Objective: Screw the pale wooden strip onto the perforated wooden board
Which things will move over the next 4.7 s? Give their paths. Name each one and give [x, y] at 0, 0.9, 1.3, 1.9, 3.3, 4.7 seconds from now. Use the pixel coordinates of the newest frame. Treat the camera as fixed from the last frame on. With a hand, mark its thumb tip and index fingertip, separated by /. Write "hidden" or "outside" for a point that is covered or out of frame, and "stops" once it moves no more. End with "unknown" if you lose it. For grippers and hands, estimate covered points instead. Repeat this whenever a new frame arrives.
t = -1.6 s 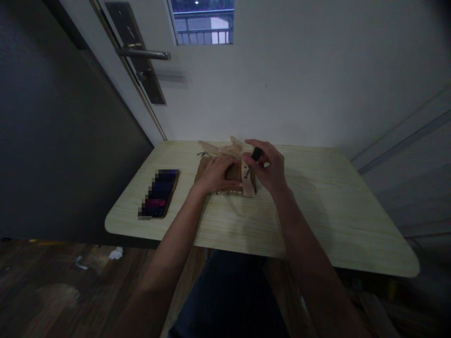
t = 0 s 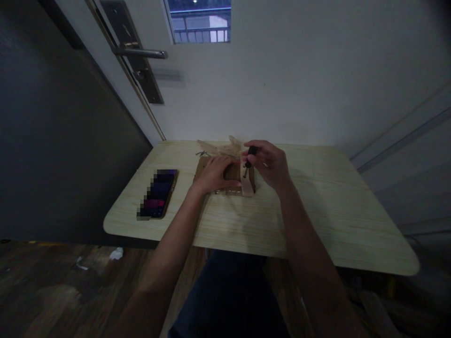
right hand: [248, 158]/[246, 147] [248, 155]/[247, 143] [243, 157]/[250, 147] [245, 157]/[250, 144] [245, 156]/[254, 143] [248, 157]/[242, 141]

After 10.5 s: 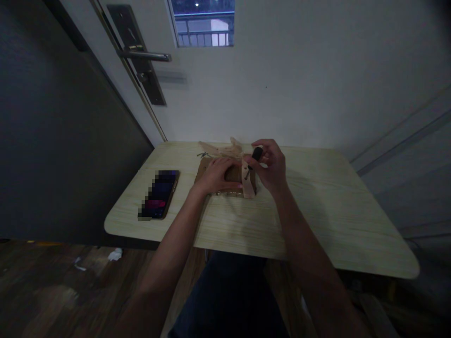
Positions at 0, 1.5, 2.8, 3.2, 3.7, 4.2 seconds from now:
right hand: [244, 160]/[251, 147] [247, 158]/[246, 144] [244, 160]/[253, 143] [248, 158]/[245, 142] [244, 158]/[253, 149] [255, 153]/[247, 142]

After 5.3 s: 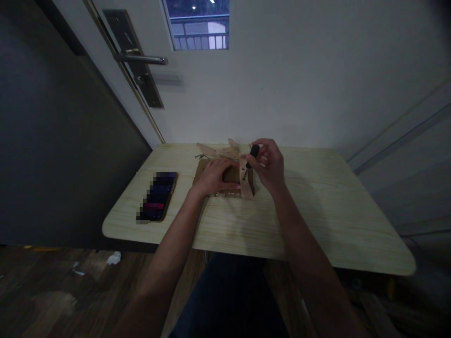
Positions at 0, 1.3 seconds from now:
right hand: [246, 157]/[252, 146] [246, 158]/[243, 142]

